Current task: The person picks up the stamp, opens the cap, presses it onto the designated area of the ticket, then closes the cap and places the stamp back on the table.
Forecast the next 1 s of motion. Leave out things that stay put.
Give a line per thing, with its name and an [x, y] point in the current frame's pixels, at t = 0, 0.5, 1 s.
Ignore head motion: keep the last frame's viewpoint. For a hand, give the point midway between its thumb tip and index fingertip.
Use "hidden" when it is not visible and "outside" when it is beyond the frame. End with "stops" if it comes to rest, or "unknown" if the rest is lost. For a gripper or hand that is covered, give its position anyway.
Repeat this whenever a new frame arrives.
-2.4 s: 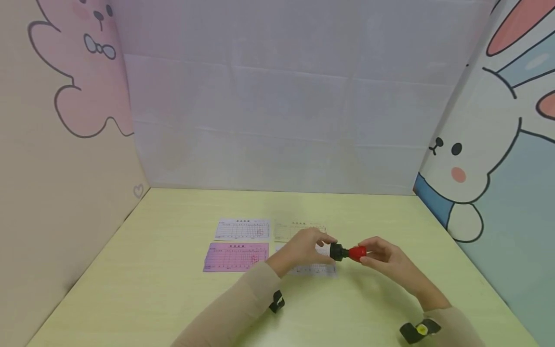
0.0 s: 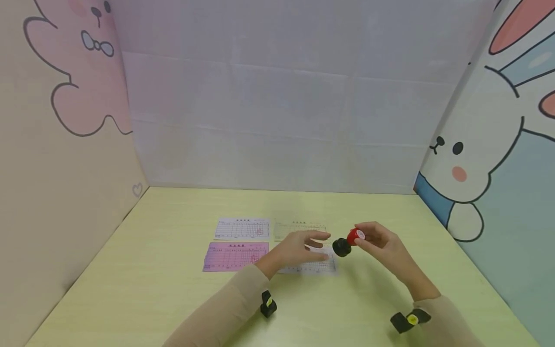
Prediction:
round black stamp cap: [340, 250] [349, 258] hidden
left hand: [328, 247] [317, 244] unknown

